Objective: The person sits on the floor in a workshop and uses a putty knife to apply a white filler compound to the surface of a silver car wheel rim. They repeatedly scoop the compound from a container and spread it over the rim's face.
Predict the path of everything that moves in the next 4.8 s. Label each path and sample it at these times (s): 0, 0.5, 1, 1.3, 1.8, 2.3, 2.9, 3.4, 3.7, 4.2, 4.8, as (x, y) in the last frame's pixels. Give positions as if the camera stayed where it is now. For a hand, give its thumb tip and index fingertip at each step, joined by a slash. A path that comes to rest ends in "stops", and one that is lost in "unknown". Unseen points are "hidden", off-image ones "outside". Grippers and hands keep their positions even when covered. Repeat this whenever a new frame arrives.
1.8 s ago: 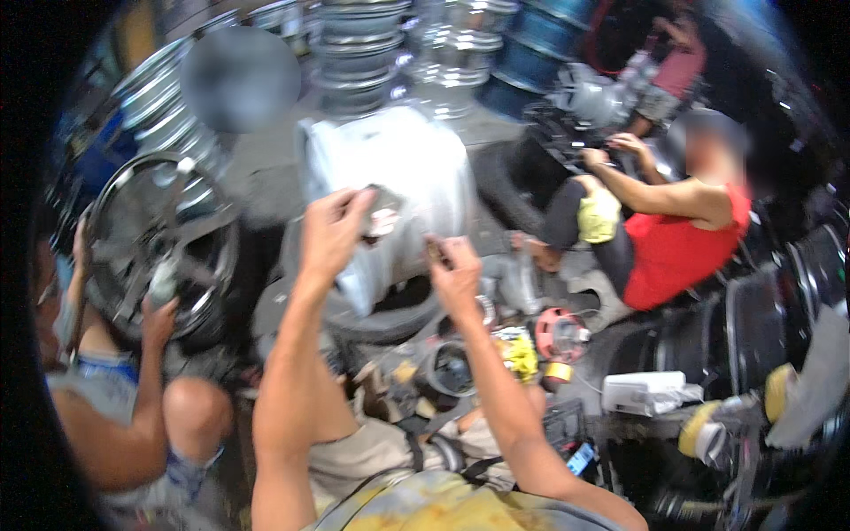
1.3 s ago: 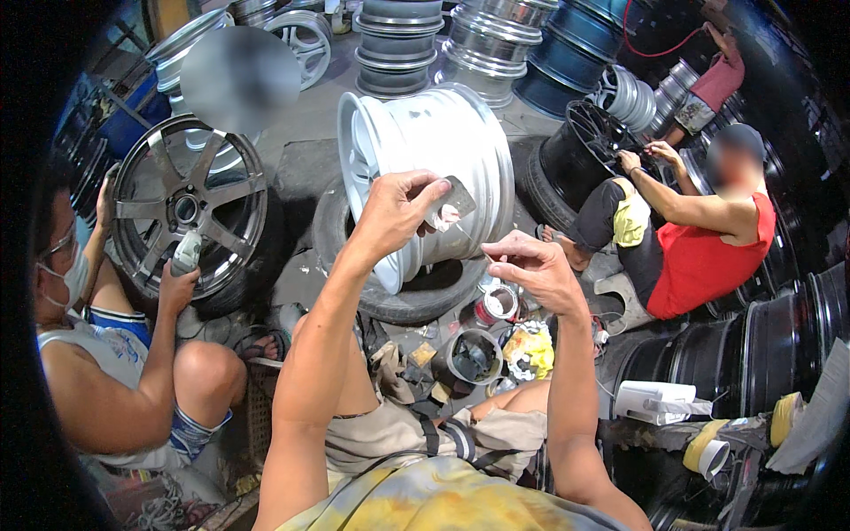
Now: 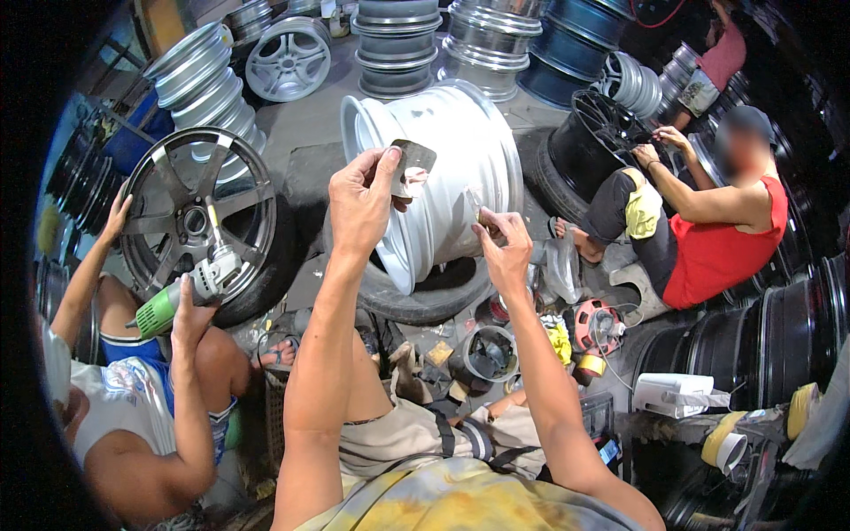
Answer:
small metal plate with filler: (412, 169) (419, 172) (423, 174) (424, 174) (426, 175) (428, 176) (412, 173) (434, 197) (442, 202) (392, 159) (399, 161)
small putty knife: (481, 215) (482, 215) (486, 213) (482, 213) (485, 212) (480, 213) (480, 232) (469, 235) (453, 234) (473, 191) (456, 180)
left hand: (397, 150)/(406, 160) (405, 153)/(414, 162) (410, 156)/(419, 165) (410, 156)/(418, 168) (411, 157)/(418, 169) (413, 157)/(420, 168) (398, 156)/(406, 166) (427, 177)/(427, 182) (435, 181)/(443, 187) (378, 144)/(388, 152) (384, 145)/(392, 155)
right hand: (480, 227)/(487, 210) (481, 227)/(488, 211) (487, 226)/(493, 208) (482, 224)/(487, 206) (488, 223)/(491, 205) (477, 224)/(485, 210) (476, 239)/(475, 220) (475, 245)/(467, 228) (472, 253)/(463, 238) (474, 208)/(478, 193) (449, 183)/(453, 170)

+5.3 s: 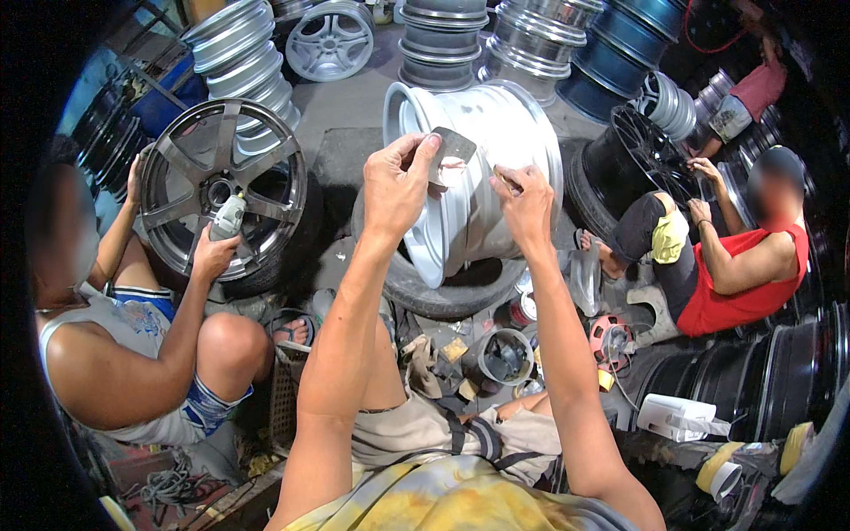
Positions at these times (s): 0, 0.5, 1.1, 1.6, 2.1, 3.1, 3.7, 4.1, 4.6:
small metal plate with filler: (452, 157) (452, 156) (450, 155) (453, 156) (454, 156) (450, 157) (446, 154) (426, 153) (451, 175)
small putty knife: (505, 178) (504, 175) (508, 165) (511, 167) (504, 177) (504, 169) (511, 166) (552, 212) (535, 223)
left hand: (438, 137)/(445, 147) (438, 137)/(445, 146) (437, 137)/(445, 147) (441, 137)/(446, 148) (441, 136)/(448, 148) (438, 137)/(443, 148) (432, 136)/(440, 146) (414, 135)/(421, 145) (442, 155)/(446, 167)
right hand: (498, 181)/(502, 167) (500, 178)/(502, 164) (510, 176)/(513, 161) (512, 175)/(514, 161) (500, 182)/(503, 168) (507, 180)/(509, 165) (512, 174)/(514, 161) (556, 199)/(552, 198) (540, 229)/(538, 229)

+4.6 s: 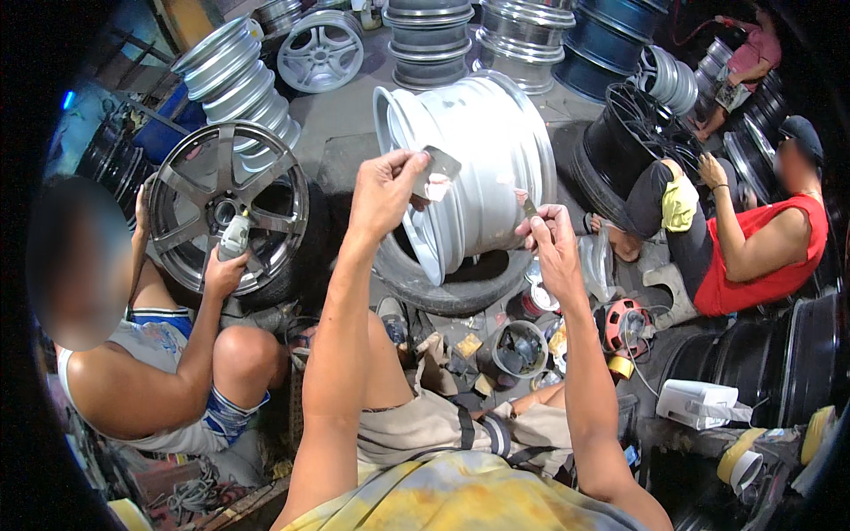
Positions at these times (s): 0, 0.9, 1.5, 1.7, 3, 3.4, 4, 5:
small metal plate with filler: (437, 173) (443, 186) (408, 161) (405, 163) (413, 163) (409, 160) (394, 156) (399, 163)
small putty knife: (530, 212) (477, 224) (491, 95) (483, 100) (491, 102) (482, 157) (482, 110) (463, 109)
left hand: (425, 154)/(431, 165) (439, 166)/(444, 179) (396, 147)/(409, 159) (392, 148)/(406, 160) (400, 147)/(414, 161) (398, 145)/(411, 157) (379, 144)/(393, 153) (386, 149)/(397, 159)
right hand: (536, 218)/(534, 218) (499, 210)/(455, 191) (499, 100)/(477, 91) (495, 105)/(472, 96) (502, 105)/(474, 97) (475, 154)/(429, 138) (482, 127)/(450, 120) (481, 106)/(449, 102)

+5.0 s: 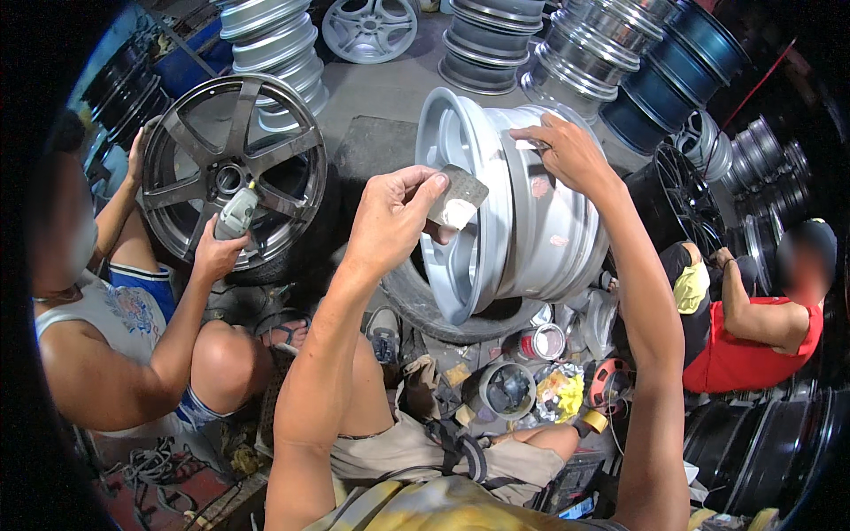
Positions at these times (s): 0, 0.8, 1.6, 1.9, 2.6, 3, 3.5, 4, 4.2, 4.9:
small metal plate with filler: (458, 198) (464, 202) (415, 203) (403, 206) (415, 208) (427, 209) (441, 209) (451, 213) (426, 200) (424, 203)
small putty knife: (530, 143) (528, 137) (524, 156) (513, 145) (528, 162) (527, 155) (548, 170) (498, 267) (545, 199) (512, 147)
left hand: (450, 178)/(455, 190) (455, 180)/(460, 191) (404, 182)/(411, 191) (396, 185)/(400, 196) (408, 188)/(412, 197) (418, 189)/(423, 201) (433, 189)/(436, 199) (439, 193)/(445, 204) (415, 181)/(425, 191) (415, 184)/(422, 193)
right hand: (550, 146)/(516, 130) (545, 142)/(514, 128) (541, 164)/(511, 146) (536, 153)/(505, 138) (548, 167)/(516, 147) (546, 158)/(519, 143) (560, 178)/(531, 159) (514, 241)/(471, 225) (539, 201)/(508, 178) (532, 152)/(494, 138)

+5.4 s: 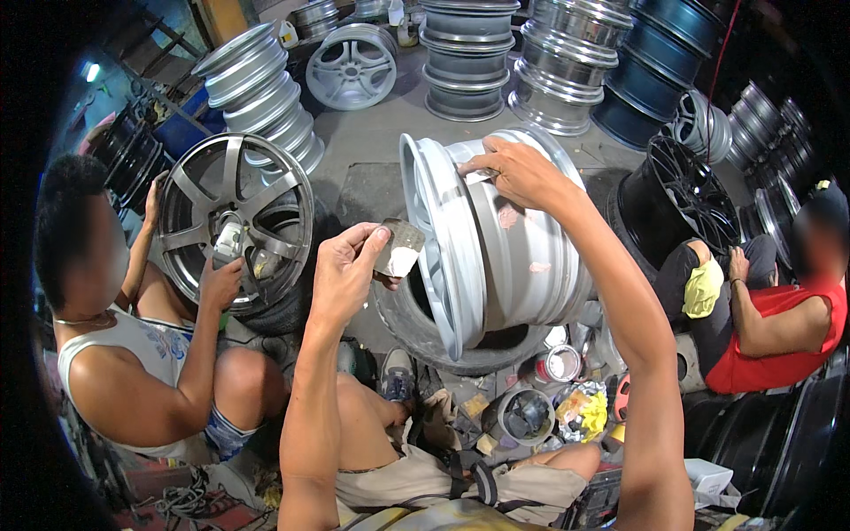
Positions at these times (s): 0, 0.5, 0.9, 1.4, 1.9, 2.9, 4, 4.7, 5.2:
small metal plate with filler: (400, 248) (414, 247) (433, 254) (410, 236) (417, 241) (423, 250) (481, 348) (461, 230) (463, 256)
small putty knife: (479, 175) (512, 185) (490, 292) (516, 256) (522, 181) (525, 196) (572, 308) (607, 211) (577, 212)
left hand: (386, 229)/(397, 239) (398, 229)/(409, 236) (419, 235)/(428, 244) (398, 222)/(412, 227) (402, 225)/(412, 231) (410, 233)/(420, 239) (481, 334)/(475, 327) (457, 219)/(461, 218) (447, 245)/(441, 236)
right hand: (501, 175)/(466, 170) (531, 189)/(489, 177) (501, 268)/(450, 252) (521, 247)/(479, 231) (538, 184)/(500, 170) (539, 199)/(510, 182) (570, 301)/(573, 292) (591, 215)/(603, 195) (585, 222)/(558, 191)

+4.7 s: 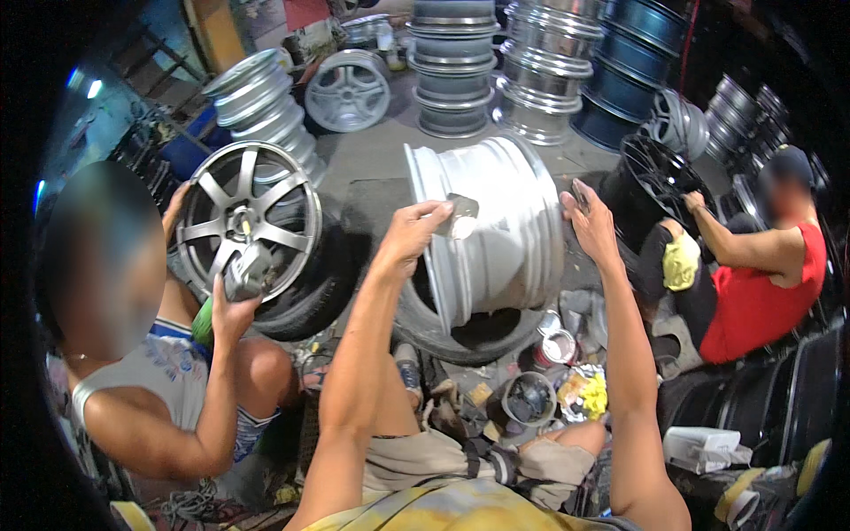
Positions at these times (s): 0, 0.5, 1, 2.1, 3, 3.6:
small metal plate with filler: (458, 216) (461, 235) (462, 236) (493, 259) (530, 299) (513, 289)
small putty knife: (580, 196) (553, 197) (543, 196) (551, 311) (535, 319) (523, 307)
left hand: (454, 206)/(457, 208) (447, 225)/(442, 221) (447, 225)/(448, 225) (485, 241)/(488, 248) (526, 283)/(527, 283) (505, 272)/(512, 282)
right hand: (565, 199)/(576, 184) (561, 206)/(536, 181) (556, 203)/(533, 184) (569, 322)/(555, 314) (537, 324)/(530, 333) (537, 323)/(537, 310)

